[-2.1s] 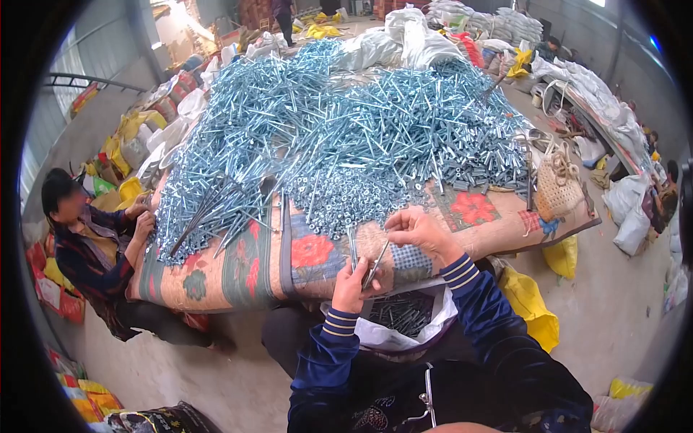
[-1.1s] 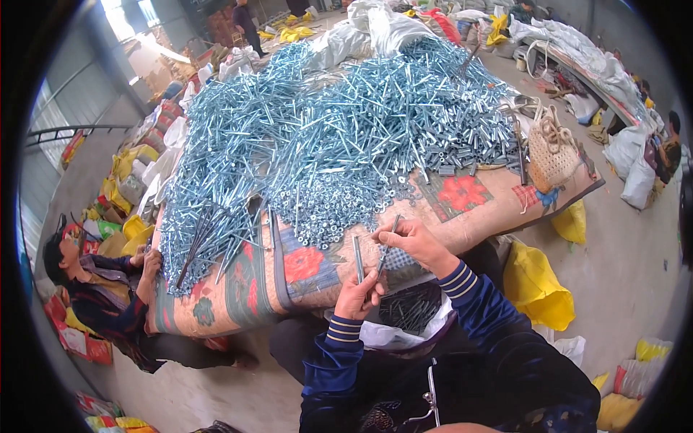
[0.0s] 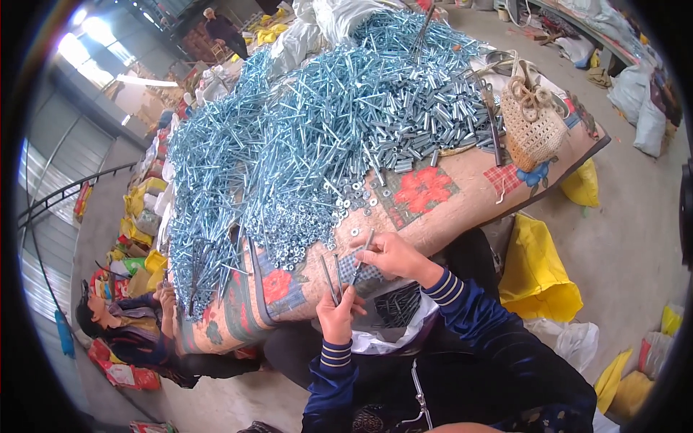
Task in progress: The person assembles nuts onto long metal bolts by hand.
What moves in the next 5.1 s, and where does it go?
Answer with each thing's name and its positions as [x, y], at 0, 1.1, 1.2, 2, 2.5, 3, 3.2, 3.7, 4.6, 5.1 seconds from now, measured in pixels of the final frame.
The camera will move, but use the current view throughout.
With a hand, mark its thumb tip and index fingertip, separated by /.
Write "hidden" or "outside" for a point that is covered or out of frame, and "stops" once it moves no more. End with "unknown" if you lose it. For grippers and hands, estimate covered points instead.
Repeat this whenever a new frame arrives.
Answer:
bunch of long metal bolts: [329, 280] [326, 295] [328, 298] [321, 288] [326, 278] [304, 273] [297, 276] [282, 280] [332, 301] [295, 286]
long metal bolt: [361, 260] [345, 275] [345, 275] hidden hidden hidden hidden hidden hidden hidden
long metal bolt: hidden hidden hidden hidden hidden [307, 265] [300, 267] [293, 275] [329, 273] [304, 276]
short metal sleeve: hidden hidden hidden hidden hidden [326, 259] [336, 254] [324, 280] hidden hidden
left hand: [351, 289]/[352, 287] [338, 306]/[341, 308] [338, 308]/[341, 309] [323, 295]/[332, 285] [327, 281]/[335, 271] [299, 265]/[306, 255] [290, 265]/[298, 256] [278, 271]/[281, 262] [324, 286]/[337, 282] [305, 290]/[313, 285]
right hand: [356, 252]/[351, 248] [337, 291]/[337, 284] [338, 289]/[341, 284] [408, 181]/[409, 177] [377, 192]/[376, 189] [336, 261]/[330, 245] [339, 264]/[331, 244] [334, 278]/[334, 278] [333, 280]/[337, 278] [344, 219]/[346, 215]

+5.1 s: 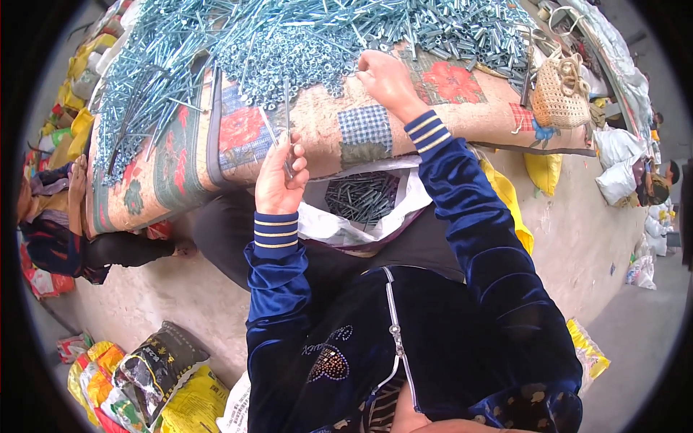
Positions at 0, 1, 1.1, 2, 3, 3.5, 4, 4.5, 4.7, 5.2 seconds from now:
bunch of long metal bolts: [272, 132] [317, 149] [317, 150] [340, 106] [226, 125] [210, 130] [235, 123] [280, 113] [283, 111] [305, 115]
long metal bolt: [288, 121] [340, 123] [342, 122] [368, 104] [245, 101] [226, 103] [257, 103] [314, 101] [320, 110] [348, 100]
short metal sleeve: hidden hidden hidden hidden hidden hidden hidden hidden [307, 138] [334, 128]
left hand: [285, 140]/[295, 137] [329, 146]/[335, 148] [331, 146]/[338, 148] [348, 122]/[359, 131] [250, 122]/[251, 121] [229, 124]/[232, 123] [255, 123]/[260, 122] [300, 127]/[302, 127] [303, 124]/[310, 124] [324, 130]/[334, 141]
right hand: [360, 73]/[364, 70] [366, 85]/[360, 78] [364, 91]/[355, 84] [390, 73]/[387, 66] [340, 84]/[342, 77] [254, 104]/[251, 97] [292, 98]/[291, 96] [329, 66]/[327, 63] [325, 92]/[325, 81] [344, 81]/[333, 84]

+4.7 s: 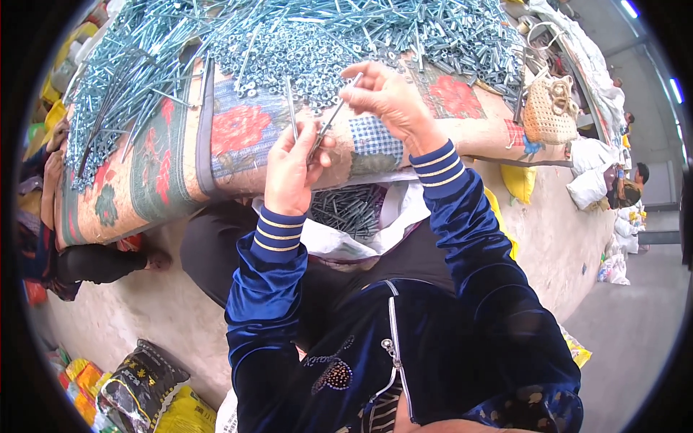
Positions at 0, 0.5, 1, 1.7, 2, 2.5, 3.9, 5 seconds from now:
bunch of long metal bolts: [292, 110] [317, 117] [312, 112] [304, 105] [291, 119] [326, 115] [313, 108] [342, 159]
long metal bolt: [335, 114] [368, 106] [368, 99] hidden hidden hidden hidden hidden
short metal sleeve: [317, 143] [349, 134] hidden hidden hidden hidden hidden hidden
left hand: [315, 127]/[321, 128] [338, 136]/[347, 149] unknown
right hand: [344, 95]/[341, 83] [369, 85]/[353, 86] [369, 83]/[363, 83] [410, 80]/[413, 76] [413, 60]/[419, 56] [407, 41]/[403, 36] [366, 29]/[370, 32] [408, 146]/[404, 139]

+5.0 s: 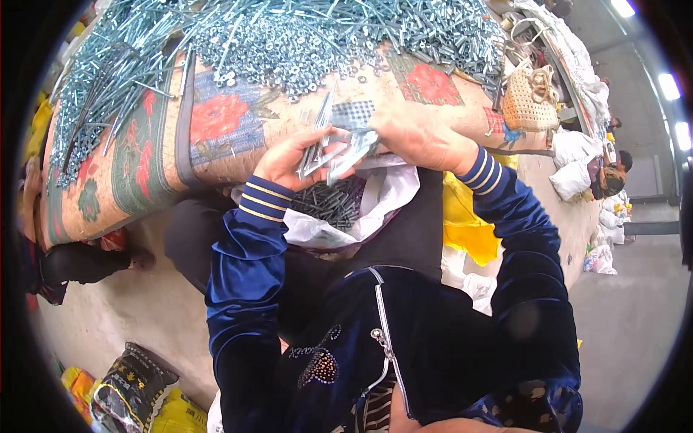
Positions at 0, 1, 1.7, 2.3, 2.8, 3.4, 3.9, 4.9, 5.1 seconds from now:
bunch of long metal bolts: [317, 146] [304, 128] [308, 142] [312, 139] [311, 142] [294, 139] [275, 135] [288, 132] [283, 133]
long metal bolt: hidden hidden hidden hidden [339, 126] [335, 133] [308, 118] [329, 120] [318, 116]
short metal sleeve: hidden hidden hidden hidden [363, 86] [320, 165] hidden hidden hidden
left hand: [326, 128]/[348, 143] [320, 131]/[330, 131] [320, 140]/[334, 143] [327, 142]/[335, 145] [337, 156]/[339, 156] [314, 141]/[324, 144] [296, 135]/[302, 139] [315, 144]/[316, 148] [308, 140]/[312, 144]
right hand: [382, 131]/[377, 124] [399, 54]/[402, 46] [378, 70]/[378, 65] [405, 56]/[412, 55] [371, 89]/[359, 79] [332, 141]/[329, 132] [365, 76]/[367, 72] [350, 91]/[344, 83] [337, 80]/[330, 71]

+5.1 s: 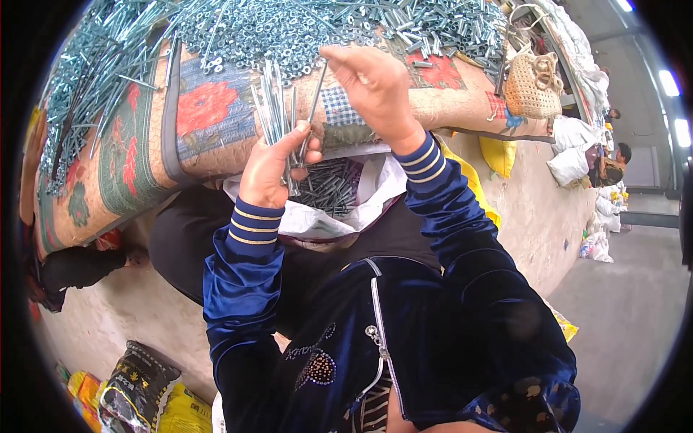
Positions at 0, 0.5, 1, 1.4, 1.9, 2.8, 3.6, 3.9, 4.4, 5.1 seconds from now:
bunch of long metal bolts: [277, 119] [259, 113] [274, 115] [268, 116] [280, 109] [273, 107] [277, 105] [279, 108] [282, 114] [300, 125]
long metal bolt: [315, 100] [298, 90] [328, 103] [321, 107] [346, 85] [337, 83] [341, 86] [341, 86] [342, 157] hidden
short metal sleeve: hidden hidden hidden [300, 143] [321, 113] [313, 112] [311, 118] [319, 114] hidden hidden
small metal nut: hidden hidden [346, 73] [307, 122] [334, 96] [324, 98] [322, 105] [327, 102] hidden hidden
left hand: [304, 126]/[309, 130] [289, 116]/[289, 118] [308, 129]/[303, 131] [300, 119]/[303, 122] [312, 126]/[317, 130] [307, 125]/[307, 125] [313, 131]/[313, 126] [314, 126]/[314, 129] [310, 129]/[311, 136] [325, 140]/[327, 139]
right hand: [336, 61]/[328, 51] [323, 61]/[325, 56] [351, 78]/[347, 61] [320, 116]/[315, 105] [343, 71]/[331, 71] [330, 70]/[327, 76] [323, 103]/[318, 102] [327, 93]/[325, 87] [377, 97]/[380, 85] [348, 90]/[342, 84]

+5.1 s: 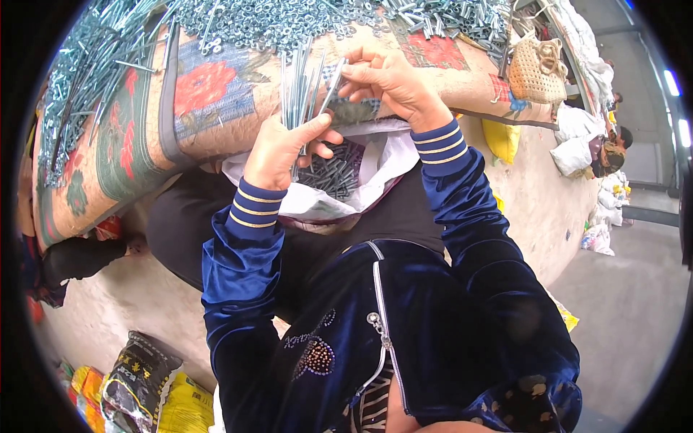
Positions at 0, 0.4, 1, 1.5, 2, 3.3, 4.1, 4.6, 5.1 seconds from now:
bunch of long metal bolts: [299, 103] [281, 100] [267, 97] [271, 99] [272, 97] [278, 90] [301, 94] [300, 89] [286, 85]
long metal bolt: [328, 97] [314, 120] [294, 102] [300, 98] [306, 99] [315, 102] [338, 75] [350, 64] [349, 61]
left hand: [324, 117]/[326, 117] [307, 102]/[315, 104] [297, 98]/[304, 101] [296, 100]/[305, 105] [300, 103]/[305, 106] [312, 108]/[309, 106] [319, 102]/[332, 110] [322, 105]/[329, 117] [317, 105]/[315, 109]
right hand: [348, 67]/[342, 61] [330, 88]/[329, 85] [358, 47]/[358, 45] [356, 32]/[357, 28] [340, 48]/[337, 44] [331, 81]/[323, 82] [357, 17]/[346, 29] [388, 11]/[376, 17] [340, 45]/[335, 56]

